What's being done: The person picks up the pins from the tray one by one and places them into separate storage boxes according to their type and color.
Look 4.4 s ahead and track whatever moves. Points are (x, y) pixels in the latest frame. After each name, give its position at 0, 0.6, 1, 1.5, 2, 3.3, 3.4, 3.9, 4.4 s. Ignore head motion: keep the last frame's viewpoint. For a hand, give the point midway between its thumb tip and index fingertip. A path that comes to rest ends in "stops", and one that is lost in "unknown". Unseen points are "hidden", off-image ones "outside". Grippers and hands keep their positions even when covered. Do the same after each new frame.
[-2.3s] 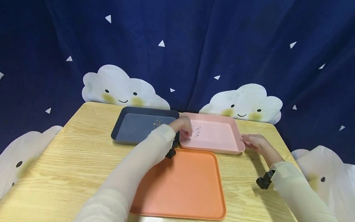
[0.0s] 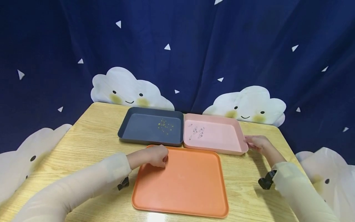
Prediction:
silver safety pin: hidden (167, 162) (168, 161) (173, 153) (187, 142) (201, 131) (201, 134) hidden hidden
left hand: (163, 163) (168, 162) (169, 161) (174, 154) (187, 143) (202, 131) (202, 132) (203, 136) unknown

